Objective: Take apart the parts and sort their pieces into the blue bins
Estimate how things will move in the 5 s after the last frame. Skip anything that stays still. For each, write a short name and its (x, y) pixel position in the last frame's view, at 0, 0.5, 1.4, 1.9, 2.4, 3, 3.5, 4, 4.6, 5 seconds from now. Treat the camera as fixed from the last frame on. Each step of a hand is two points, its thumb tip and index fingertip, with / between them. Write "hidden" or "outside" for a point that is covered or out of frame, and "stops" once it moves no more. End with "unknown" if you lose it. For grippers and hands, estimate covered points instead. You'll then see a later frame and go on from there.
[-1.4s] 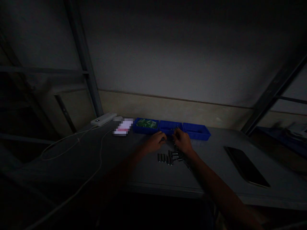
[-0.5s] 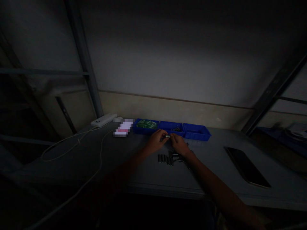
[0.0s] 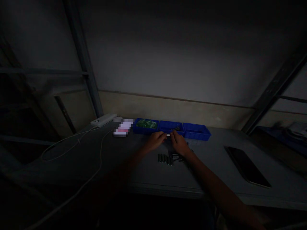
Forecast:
small metal cylinder part: (168, 135) (166, 134) (166, 135) (166, 136) (165, 135) (166, 134) (166, 134) (166, 135) (179, 130) (182, 130)
left hand: (166, 134)/(166, 140) (166, 136)/(165, 140) (165, 136)/(164, 141) (165, 136)/(165, 139) (164, 135)/(164, 134) (166, 134)/(166, 134) (165, 131)/(164, 138) (165, 136)/(164, 141) (169, 148)/(170, 150) (170, 150)/(173, 151)
right hand: (170, 134)/(169, 137) (169, 136)/(168, 137) (168, 134)/(167, 141) (167, 137)/(167, 141) (167, 137)/(165, 138) (167, 136)/(165, 136) (167, 136)/(165, 134) (168, 136)/(168, 139) (180, 129)/(181, 129) (183, 130)/(185, 129)

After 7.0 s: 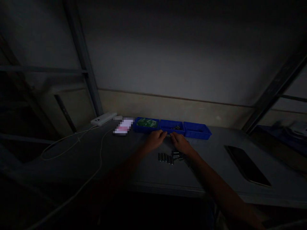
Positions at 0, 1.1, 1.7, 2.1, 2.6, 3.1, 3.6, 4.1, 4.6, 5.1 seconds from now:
left hand: (167, 132)/(165, 138) (166, 130)/(165, 138) (166, 134)/(165, 140) (167, 137)/(168, 136) (167, 133)/(168, 134) (168, 136)/(167, 131) (167, 133)/(165, 134) (168, 134)/(165, 131) (166, 131)/(164, 135) (166, 132)/(164, 137)

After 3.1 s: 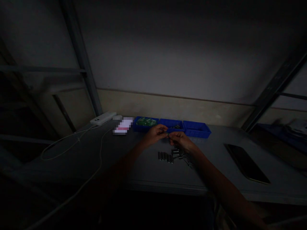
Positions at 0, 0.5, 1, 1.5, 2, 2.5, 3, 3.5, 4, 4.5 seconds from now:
small metal cylinder part: (167, 134) (167, 134) (167, 134) (165, 134) (166, 134) (167, 133) (180, 128) hidden hidden hidden
small metal cylinder part: (165, 156) (165, 156) (165, 156) (165, 156) (165, 156) (165, 156) (165, 156) (166, 155) (162, 142) (168, 136)
left hand: (167, 135)/(167, 130) (167, 132)/(165, 133) (167, 133)/(165, 130) (166, 130)/(163, 134) (166, 131)/(163, 136) (166, 134)/(167, 131) (172, 146)/(171, 147) (168, 155)/(168, 152) (162, 143)/(162, 142) (166, 137)/(169, 136)
right hand: (169, 135)/(169, 141) (167, 135)/(169, 140) (167, 135)/(169, 142) (165, 137)/(165, 140) (166, 135)/(166, 140) (169, 132)/(167, 139) (181, 127)/(180, 130) (176, 129)/(176, 129) (169, 135)/(167, 136) (168, 138)/(170, 141)

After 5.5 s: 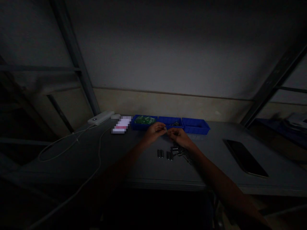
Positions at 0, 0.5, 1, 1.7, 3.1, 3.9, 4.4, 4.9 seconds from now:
left hand: (166, 131)/(165, 127) (166, 130)/(168, 127) (166, 133)/(168, 130) (166, 130)/(165, 130) (166, 132)/(166, 131) (165, 130)/(164, 135) (166, 133)/(167, 134) (165, 130)/(164, 137)

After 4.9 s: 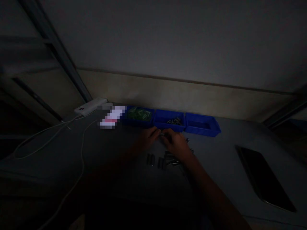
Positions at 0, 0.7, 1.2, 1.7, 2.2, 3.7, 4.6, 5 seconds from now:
small metal cylinder part: (162, 134) (162, 133) (165, 134) (182, 124) hidden hidden hidden hidden
small metal cylinder part: (149, 159) (149, 159) (149, 159) (148, 160) (152, 140) (156, 137) stops
left hand: (160, 131)/(158, 138) (159, 131)/(160, 132) (162, 139)/(163, 133) (147, 168)/(160, 153) (152, 144)/(157, 138) (152, 138)/(154, 136) (154, 136)/(154, 138) (154, 138)/(156, 135)
right hand: (163, 138)/(162, 134) (163, 134)/(162, 134) (167, 137)/(167, 137) (184, 124)/(186, 122) (176, 131)/(181, 122) (157, 139)/(158, 145) stops

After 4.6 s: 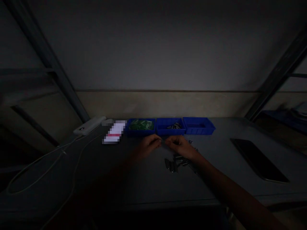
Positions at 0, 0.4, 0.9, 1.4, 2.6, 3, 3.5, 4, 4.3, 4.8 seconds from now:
small metal cylinder part: (163, 141) (163, 141) (163, 142) (164, 142) (174, 133) (177, 127) hidden hidden hidden hidden
small metal cylinder part: (167, 163) (167, 163) (167, 163) (167, 163) (167, 163) (167, 160) (162, 151) (163, 148) (163, 146) (165, 142)
left hand: (162, 141)/(161, 143) (162, 142)/(163, 140) (162, 142)/(162, 140) (163, 142)/(162, 138) (164, 146)/(166, 142) (169, 165)/(172, 159) (163, 154)/(165, 153) (162, 151)/(162, 151) (163, 148)/(162, 147) (162, 143)/(163, 139)
right hand: (165, 142)/(165, 147) (165, 143)/(166, 148) (163, 145)/(166, 150) (166, 144)/(166, 149) (173, 134)/(174, 137) (178, 129)/(181, 126) (176, 133)/(178, 140) (173, 134)/(176, 144) (170, 140)/(171, 145) (165, 146)/(166, 149)

